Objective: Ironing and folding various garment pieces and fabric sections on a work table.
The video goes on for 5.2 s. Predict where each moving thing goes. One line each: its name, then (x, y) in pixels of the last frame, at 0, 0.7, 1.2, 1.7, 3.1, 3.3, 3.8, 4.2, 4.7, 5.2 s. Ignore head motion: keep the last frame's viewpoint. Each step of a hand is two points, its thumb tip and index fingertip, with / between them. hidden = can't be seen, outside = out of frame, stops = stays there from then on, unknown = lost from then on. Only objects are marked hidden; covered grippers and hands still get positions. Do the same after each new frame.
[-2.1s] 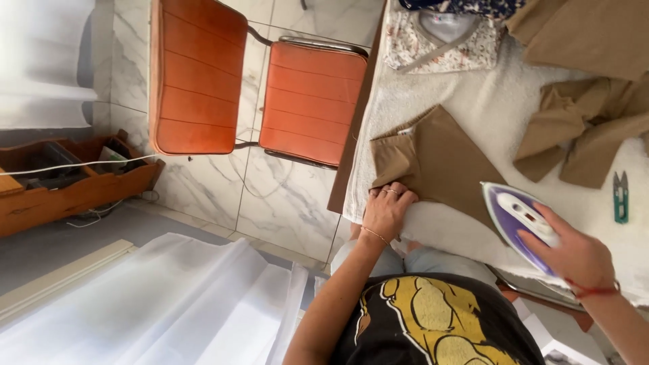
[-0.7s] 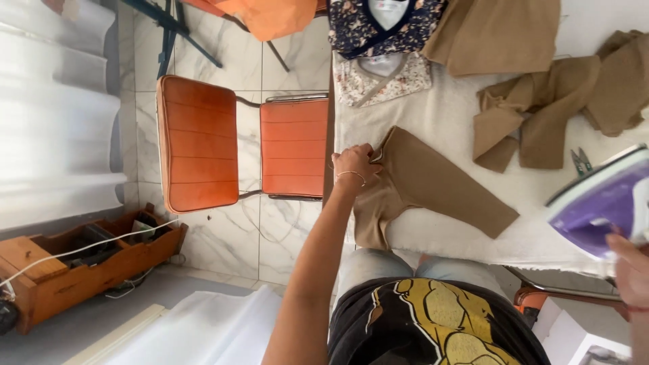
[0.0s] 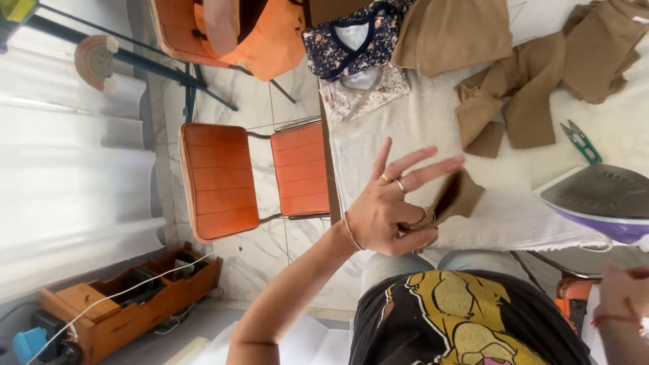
tan baby pants: (448, 201) (424, 212) (409, 212) (426, 219) (401, 197) (400, 197) (400, 197) (401, 197) (409, 197) (411, 195)
left hand: (436, 225)/(408, 233) (434, 228)/(414, 216) (408, 234)/(388, 230) (401, 236)/(390, 228) (392, 256)/(396, 257) (393, 253)/(394, 259) (388, 255)/(391, 259) (390, 217)/(395, 212) (401, 194)/(386, 185) (400, 197)/(390, 194)
right hand: (609, 267)/(621, 267) (447, 188)/(432, 179) (427, 198)/(429, 202) (456, 194)/(461, 182) (417, 203)/(415, 196) (409, 158)/(411, 140) (404, 145)/(406, 132) (403, 227)/(393, 214) (455, 198)/(462, 195) (510, 232)/(516, 228)

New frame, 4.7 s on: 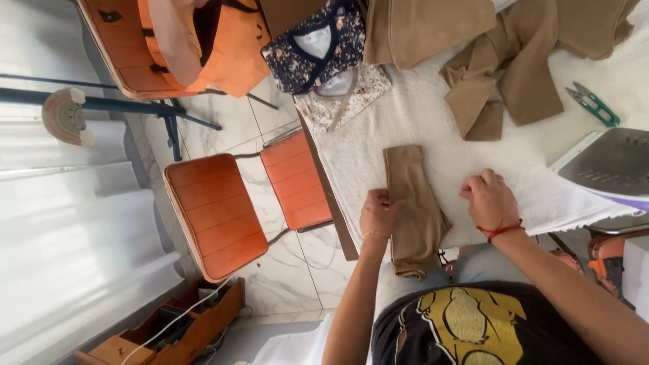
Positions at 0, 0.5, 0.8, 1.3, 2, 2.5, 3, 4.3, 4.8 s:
tan baby pants: (414, 211) (412, 209) (412, 212) (409, 209) (468, 215) (471, 237) hidden (586, 18) (586, 18)
tan baby pants: (502, 71) (502, 71) (502, 71) (502, 71) (502, 71) (502, 71) (505, 73) (460, 187) (398, 173)
left hand: (405, 206)/(387, 198) (404, 209)/(394, 206) (405, 208)/(394, 208) (408, 209)/(394, 211) (483, 235)/(475, 208) (520, 272)/(526, 249) (466, 120)/(447, 116) (398, 194)/(389, 190) (365, 210)/(353, 205)
right hand: (464, 196)/(471, 192) (532, 228)/(537, 220) (476, 197)/(483, 198) outside (523, 271)/(538, 235) (505, 287)/(518, 247) unknown

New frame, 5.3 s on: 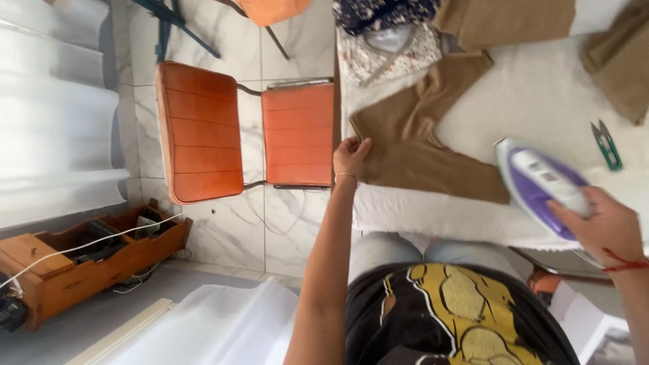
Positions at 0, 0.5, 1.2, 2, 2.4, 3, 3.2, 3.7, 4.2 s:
purple and white steam iron: (546, 188) (416, 167) (548, 212) (612, 196) (594, 193) (445, 154) (439, 162) (417, 156) (415, 155)
tan baby pants: (418, 137) (413, 115) (417, 139) (450, 192) (432, 168) (404, 150) (400, 145) (386, 154) (381, 152)
left hand: (367, 138)/(363, 140) (359, 138)/(357, 137) (378, 129)/(373, 135) (430, 159)/(430, 150) (396, 121)/(394, 122) (394, 186)/(400, 179) (394, 187)/(393, 181) (389, 188)/(390, 183) (389, 189)/(388, 185)
right hand: (551, 204)/(569, 198) (409, 186)/(436, 175) (547, 215)/(580, 229) (514, 223)/(513, 216) (591, 195)/(636, 173) (444, 160)/(446, 134) (438, 176)/(435, 149) (419, 164)/(423, 139) (417, 165)/(419, 140)

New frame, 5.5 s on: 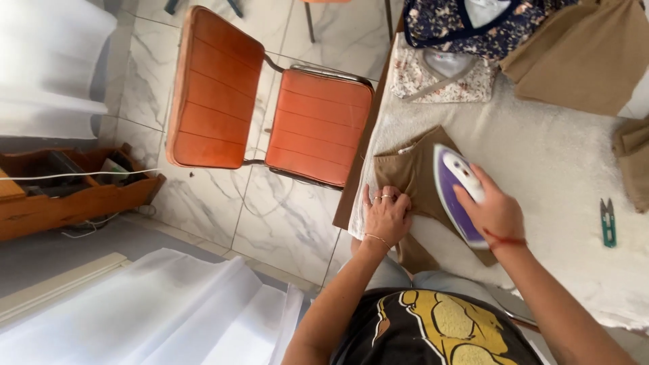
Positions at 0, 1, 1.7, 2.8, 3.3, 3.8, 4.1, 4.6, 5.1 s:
purple and white steam iron: (461, 193) (462, 221) (611, 265) (593, 216) stops
tan baby pants: (418, 177) (422, 179) (492, 235) (559, 273) (543, 299) (493, 276) (485, 270) (488, 254) (463, 240)
left hand: (405, 213)/(403, 208) (407, 170)/(388, 153) (476, 232)/(455, 241) (584, 322)/(594, 315) outside/(590, 290) (551, 357)/(538, 340) (522, 329)/(490, 311) (546, 341)/(512, 321) (486, 293)/(460, 278)
right hand: (454, 189)/(470, 167) (458, 227)/(457, 199) (604, 274)/(625, 248) (611, 328)/(634, 301) (576, 342)/(564, 306) (489, 288)/(486, 245) (501, 285)/(493, 261) (485, 258)/(472, 244) (523, 257)/(528, 217)

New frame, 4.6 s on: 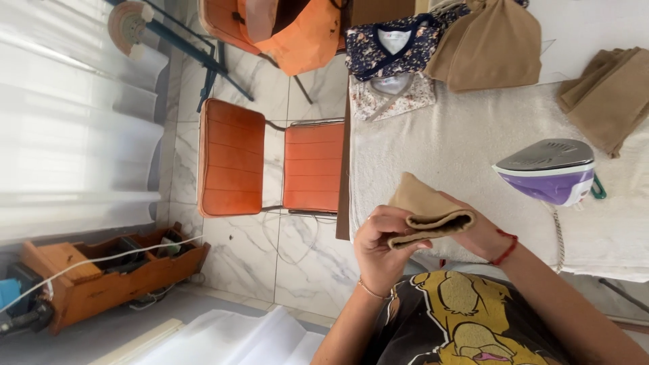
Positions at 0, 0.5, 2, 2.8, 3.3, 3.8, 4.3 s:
tan baby pants: (428, 211) (409, 207) (461, 221) outside (599, 90) stops
left hand: (434, 240)/(408, 232) (391, 220)/(373, 214) (443, 227)/(433, 216) (521, 196)/(510, 183) (511, 205)/(500, 193) (525, 215)/(518, 202) (566, 224)/(565, 214)
right hand: (428, 216)/(419, 208) (463, 209)/(458, 176) (485, 209)/(483, 201) outside outside outside outside

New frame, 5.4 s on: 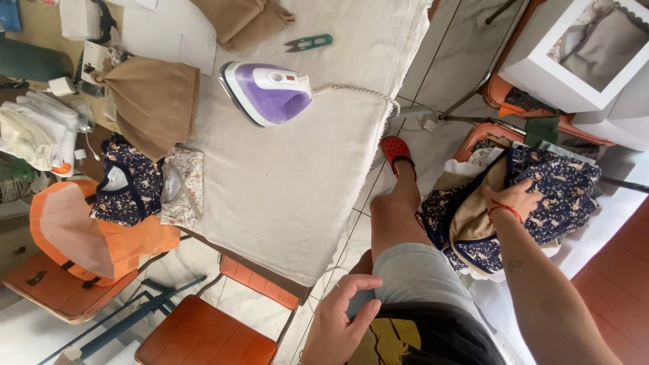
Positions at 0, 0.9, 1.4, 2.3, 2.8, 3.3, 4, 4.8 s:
navy floral blanket with tan lining: (497, 208) (523, 251) (267, 303) (287, 214) (297, 205) (289, 209) stops
left hand: (376, 299)/(379, 282) (486, 270)/(472, 231) (147, 356)/(147, 331) (237, 246)/(235, 246) outside outside outside outside
right hand: (483, 187)/(524, 185) (544, 249)/(501, 239) (311, 268)/(292, 249) (260, 180)/(255, 179) (256, 173)/(258, 176) (217, 218)/(214, 222) (197, 247)/(204, 246) (236, 230)/(236, 235)

